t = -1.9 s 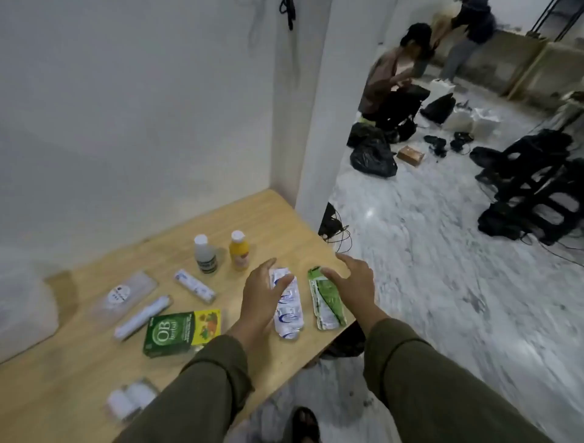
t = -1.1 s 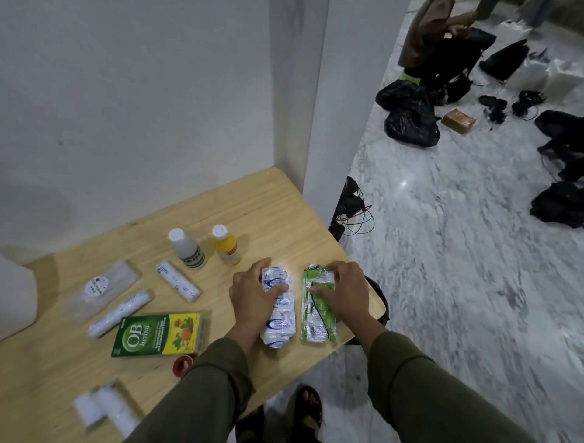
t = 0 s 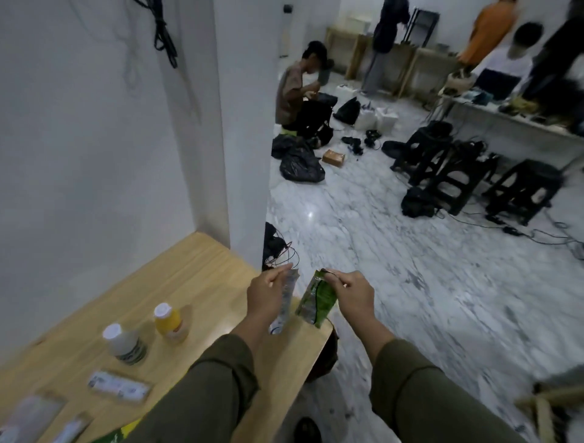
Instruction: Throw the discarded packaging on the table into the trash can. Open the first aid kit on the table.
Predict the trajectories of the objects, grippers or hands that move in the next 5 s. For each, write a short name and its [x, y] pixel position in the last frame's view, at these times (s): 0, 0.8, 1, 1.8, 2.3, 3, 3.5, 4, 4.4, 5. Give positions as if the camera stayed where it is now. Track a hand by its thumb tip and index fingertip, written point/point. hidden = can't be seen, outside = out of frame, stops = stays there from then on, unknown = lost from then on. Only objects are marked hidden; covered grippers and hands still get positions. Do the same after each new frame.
white and blue wrapper: [285, 301] [328, 278] [321, 304] [324, 315] hidden hidden hidden hidden hidden hidden
green wrapper: [317, 299] [342, 289] [335, 298] [331, 310] hidden hidden hidden hidden hidden hidden
left hand: [286, 269]/[293, 262] [326, 271]/[326, 270] [324, 285]/[321, 282] [326, 269]/[311, 249] [283, 275]/[268, 232] outside outside outside outside outside
right hand: [327, 273]/[327, 270] [346, 276]/[344, 276] [340, 282]/[341, 283] [346, 264]/[355, 257] [310, 263]/[326, 241] [15, 309]/[34, 251] outside outside outside outside

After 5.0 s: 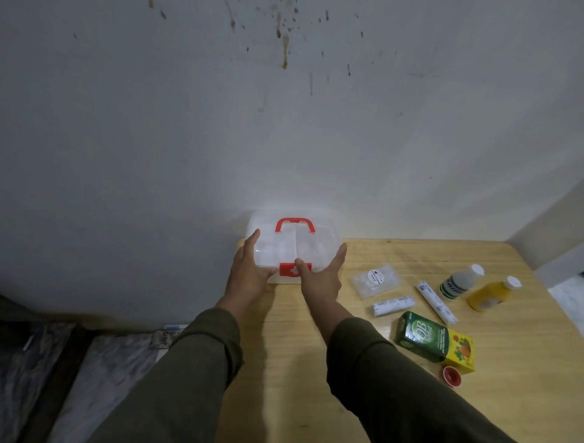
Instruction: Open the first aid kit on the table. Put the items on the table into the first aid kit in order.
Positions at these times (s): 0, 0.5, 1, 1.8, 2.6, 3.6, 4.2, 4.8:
clear first aid kit lid with red handle: [294, 238] [295, 232] [294, 205] [293, 196] stops
green and yellow OB Herbal box: [436, 342] [436, 342] hidden hidden hidden [431, 340] [426, 292] [331, 247]
left hand: [277, 267]/[257, 230] [282, 264]/[239, 224] [281, 264]/[250, 232] [277, 274]/[240, 245] [287, 270]/[245, 243] [348, 381]/[325, 360] [329, 341]/[297, 320] [279, 266]/[259, 239]
right hand: [302, 259]/[346, 245] [307, 245]/[331, 222] [295, 210]/[314, 183] [288, 215]/[309, 180] [338, 238]/[357, 205] [447, 360]/[448, 319] [425, 309]/[439, 253] [337, 261]/[348, 231]

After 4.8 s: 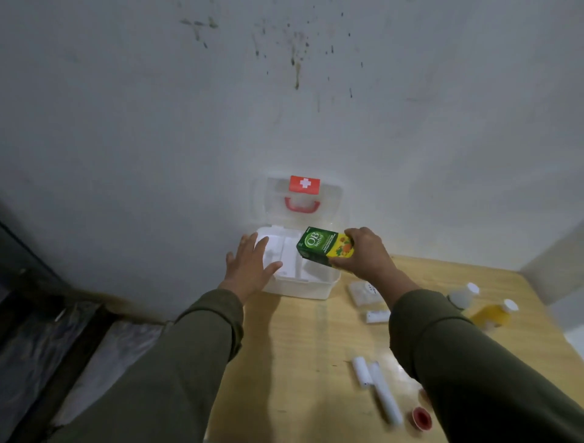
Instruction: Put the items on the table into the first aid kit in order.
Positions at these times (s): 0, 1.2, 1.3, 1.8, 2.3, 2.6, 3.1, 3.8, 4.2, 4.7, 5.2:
green and yellow OB Herbal box: [326, 247] [306, 261] stops
clear plastic packet with round label: [365, 292] [365, 292] [365, 292] [365, 292] [365, 292] [365, 292] [371, 286] [354, 243] [313, 265] [313, 265] [306, 268]
left hand: [278, 260]/[264, 235] [276, 261]/[268, 242] [276, 261]/[268, 243] [277, 262]/[269, 243] [288, 258]/[281, 242] [286, 262]/[278, 247] stops
right hand: [330, 259]/[344, 235] [311, 243]/[318, 240] [312, 245]/[319, 243] [307, 238]/[315, 238] [344, 242]/[358, 227] [373, 296]/[374, 266] [378, 305]/[374, 272] [351, 246]/[367, 223] [303, 276]/[312, 247] [306, 261]/[317, 247] [310, 238]/[314, 245]

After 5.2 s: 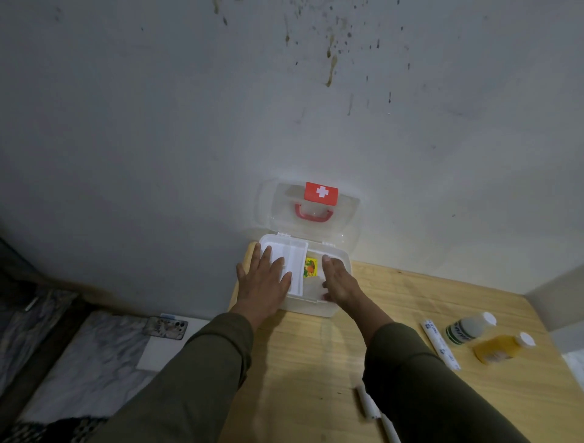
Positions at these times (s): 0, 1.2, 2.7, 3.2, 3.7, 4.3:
clear bottle with green label: [469, 328] [469, 328] [473, 327] [459, 312] [367, 250] [338, 254]
yellow bottle with white cap: [502, 348] [502, 348] [495, 342] [480, 330] [395, 265] [346, 269]
left hand: [290, 272]/[283, 254] [309, 268]/[306, 255] [484, 321]/[491, 310] [466, 305]/[477, 295] [371, 236]/[381, 225] [341, 243]/[351, 235]
right hand: [323, 254]/[325, 259] [358, 279]/[358, 257] [512, 341]/[507, 324] [495, 326]/[498, 315] [406, 257]/[414, 246] [349, 262]/[355, 249]

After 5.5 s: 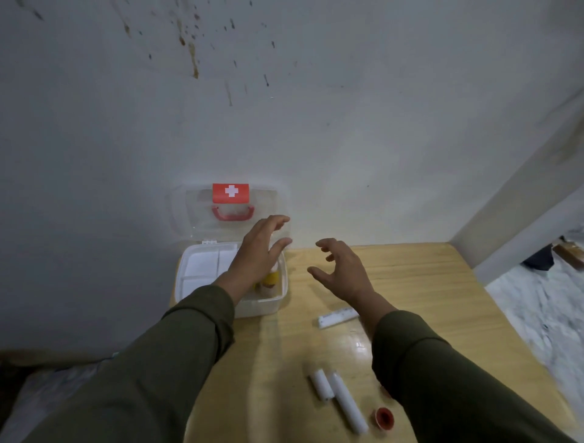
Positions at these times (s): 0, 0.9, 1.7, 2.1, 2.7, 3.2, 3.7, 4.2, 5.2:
wrapped gauze roll with blue print: [339, 317] [338, 308] [335, 277] [291, 264] [255, 279] [258, 286] stops
wrapped gauze roll with blue print: hidden [358, 319] [364, 282] [321, 264] [281, 271] [276, 286] stops
short white bandage roll: [322, 385] [322, 385] [322, 385] [322, 385] [322, 385] [322, 385] [322, 385] [322, 385] [318, 397]
left hand: [288, 237]/[288, 217] [341, 312]/[339, 290] [341, 267]/[337, 256] [297, 258]/[296, 240] [257, 273]/[257, 262] [258, 281]/[265, 280] [258, 289]/[260, 288] [268, 282]/[269, 268] [325, 412]/[313, 370]
right hand: [309, 268]/[317, 244] [362, 310]/[359, 285] [365, 275]/[366, 258] [318, 260]/[327, 241] [278, 269]/[283, 255] [277, 288]/[277, 284] [279, 285]/[277, 280] [307, 293]/[303, 284] [345, 410]/[334, 369]

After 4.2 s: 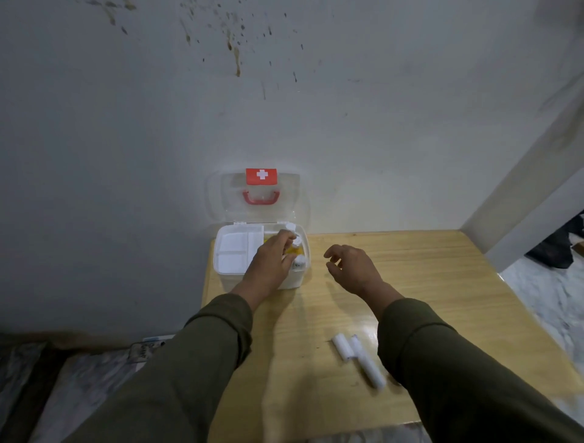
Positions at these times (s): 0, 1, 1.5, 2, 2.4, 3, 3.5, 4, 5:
short white bandage roll: [343, 346] [339, 355] [298, 309] [233, 258] [229, 261] stops
long white bandage roll: [368, 362] [366, 360] [340, 305] [272, 241] [253, 245] [254, 250] stops
red tape roll: [409, 351] [409, 351] [409, 351] [409, 351] [409, 351] [409, 351] [409, 351] [408, 348] [282, 226]
red tape roll: [400, 376] [400, 376] [400, 376] [400, 376] [400, 376] [400, 376] [400, 376] [399, 374] [241, 222]
left hand: [295, 251]/[296, 240] [347, 368]/[335, 333] [307, 324]/[295, 289] [237, 267]/[231, 240] [227, 271]/[228, 246] [258, 251]/[251, 236] [384, 340]/[370, 313] [414, 389]/[394, 354] [248, 227]/[238, 218]
right hand: [328, 262]/[325, 255] [364, 365]/[354, 331] [335, 310]/[333, 275] [265, 242]/[273, 213] [244, 247]/[255, 224] [293, 241]/[294, 225] [408, 326]/[399, 306] [410, 360]/[398, 340] [277, 235]/[279, 220]

